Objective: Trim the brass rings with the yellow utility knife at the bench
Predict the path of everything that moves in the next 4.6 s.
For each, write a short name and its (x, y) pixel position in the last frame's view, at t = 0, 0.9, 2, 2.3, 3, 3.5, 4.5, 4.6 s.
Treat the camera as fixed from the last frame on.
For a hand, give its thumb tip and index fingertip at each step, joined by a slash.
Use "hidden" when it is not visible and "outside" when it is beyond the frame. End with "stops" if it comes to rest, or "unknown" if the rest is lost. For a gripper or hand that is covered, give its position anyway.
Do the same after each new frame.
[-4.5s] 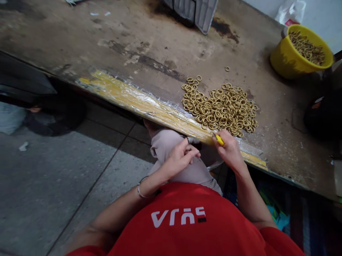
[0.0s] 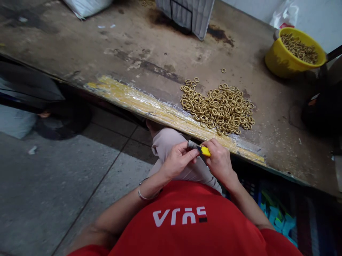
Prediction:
yellow utility knife: (206, 151) (210, 124) (207, 152) (207, 151) (210, 133) (214, 144) (218, 140) (213, 134)
brass ring: hidden hidden (202, 145) (202, 144) (202, 156) hidden hidden hidden
brass ring: hidden hidden hidden hidden hidden (200, 143) (200, 163) (202, 158)
left hand: (199, 151)/(197, 155) (199, 152)/(192, 154) (201, 149)/(200, 154) (198, 149)/(198, 154) (201, 161)/(197, 161) (199, 144)/(197, 145) (198, 164)/(193, 172) (200, 162)/(197, 168)
right hand: (205, 149)/(201, 148) (213, 125)/(209, 124) (209, 152)/(202, 150) (209, 152)/(202, 150) (218, 132)/(212, 130) (203, 142)/(200, 145) (220, 141)/(215, 138) (218, 135)/(213, 130)

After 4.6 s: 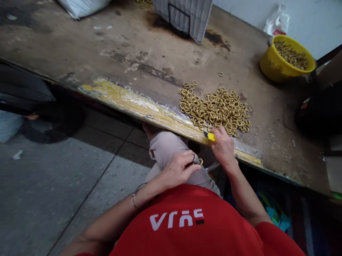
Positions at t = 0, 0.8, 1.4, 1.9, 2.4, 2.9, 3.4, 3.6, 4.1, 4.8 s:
yellow utility knife: (211, 137) (212, 143) (210, 158) (205, 153) (210, 136) (214, 150) (205, 159) (204, 157) (206, 132) (218, 139)
brass ring: hidden (198, 150) (198, 153) (198, 161) (201, 163) hidden hidden hidden hidden hidden
left hand: (199, 166)/(196, 172) (199, 149)/(197, 150) (199, 158)/(198, 159) (197, 168)/(196, 173) (202, 167)/(194, 167) (199, 151)/(195, 153) (201, 156)/(197, 159) (201, 155)/(196, 158) (196, 162)/(193, 165) (196, 143)/(193, 144)
right hand: (216, 138)/(211, 134) (199, 147)/(202, 153) (206, 156)/(201, 156) (213, 152)/(208, 151) (216, 138)/(212, 135) (201, 150)/(202, 156) (207, 157)/(200, 154) (206, 155)/(202, 154) (209, 133)/(205, 129) (204, 139)/(202, 142)

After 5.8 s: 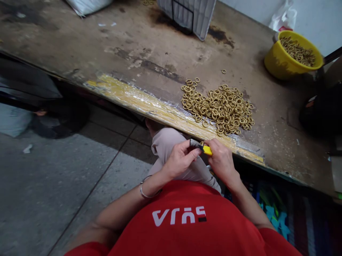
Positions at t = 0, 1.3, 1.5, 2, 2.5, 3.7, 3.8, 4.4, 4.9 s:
yellow utility knife: (207, 150) (218, 149) (216, 151) (205, 155) (204, 129) (204, 151) (210, 143) (208, 124) (215, 145)
brass ring: hidden (199, 151) (197, 151) (199, 148) (204, 161) hidden hidden hidden hidden
brass ring: (205, 124) (205, 124) (205, 124) (205, 124) hidden (201, 146) (200, 151) hidden hidden
left hand: (201, 151)/(200, 152) (195, 154)/(193, 153) (198, 153)/(195, 156) (200, 157)/(197, 159) (205, 165)/(197, 164) (197, 150)/(194, 157) (196, 154)/(192, 162) (200, 153)/(191, 155) (198, 147)/(197, 150)
right hand: (207, 148)/(202, 145) (203, 149)/(203, 150) (202, 149)/(201, 151) (209, 152)/(203, 150) (211, 131)/(206, 128) (209, 148)/(205, 147) (217, 145)/(214, 144) (210, 126)/(209, 128) (202, 144)/(201, 147)

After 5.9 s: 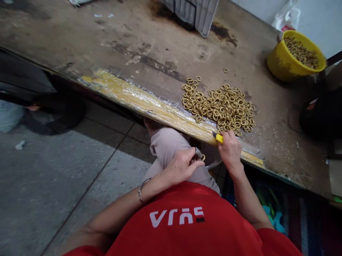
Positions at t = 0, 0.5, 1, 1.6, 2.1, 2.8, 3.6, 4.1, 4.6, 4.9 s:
yellow utility knife: (219, 138) (220, 144) (213, 152) (219, 147) (224, 143) (207, 155) (198, 123) (207, 139) (203, 151) (205, 144)
brass ring: hidden (204, 143) (199, 148) (201, 159) hidden hidden hidden hidden hidden hidden
brass ring: hidden hidden hidden hidden (211, 141) (201, 151) hidden hidden hidden hidden
brass ring: hidden hidden hidden hidden hidden hidden hidden (194, 140) (198, 145) (192, 155)
left hand: (202, 160)/(193, 164) (198, 149)/(197, 148) (198, 152)/(196, 155) (198, 167)/(196, 168) (198, 153)/(193, 155) (201, 156)/(197, 158) (199, 160)/(191, 161) (194, 146)/(193, 145) (199, 149)/(196, 153) (190, 158)/(189, 165)
right hand: (223, 139)/(219, 135) (209, 139)/(210, 145) (204, 149)/(204, 155) (220, 147)/(216, 146) (215, 141)/(213, 144) (207, 155)/(200, 152) (202, 125)/(199, 124) (195, 136)/(200, 142) (202, 149)/(200, 150) (210, 145)/(207, 146)

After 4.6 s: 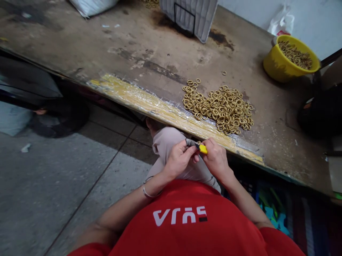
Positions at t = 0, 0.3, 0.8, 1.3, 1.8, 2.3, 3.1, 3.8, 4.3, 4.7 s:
yellow utility knife: (203, 149) (205, 142) (200, 118) (210, 139) (216, 145) (209, 153) (225, 130) (221, 137) (207, 149) (207, 150)
brass ring: (199, 143) (193, 151) hidden hidden hidden hidden hidden hidden hidden hidden
brass ring: hidden hidden hidden (199, 144) (200, 146) (201, 147) (203, 157) hidden hidden hidden
left hand: (200, 145)/(197, 149) (191, 153)/(190, 161) (202, 162)/(197, 161) (194, 147)/(196, 146) (198, 150)/(195, 155) (202, 151)/(197, 155) (202, 160)/(194, 163) (202, 143)/(201, 145) (202, 147)/(199, 149) (201, 147)/(200, 150)
right hand: (203, 146)/(200, 148) (210, 143)/(207, 144) (202, 119)/(201, 120) (200, 140)/(203, 144) (202, 146)/(199, 146) (208, 151)/(202, 146) (225, 132)/(221, 128) (207, 137)/(208, 139) (210, 149)/(203, 144) (209, 149)/(202, 145)

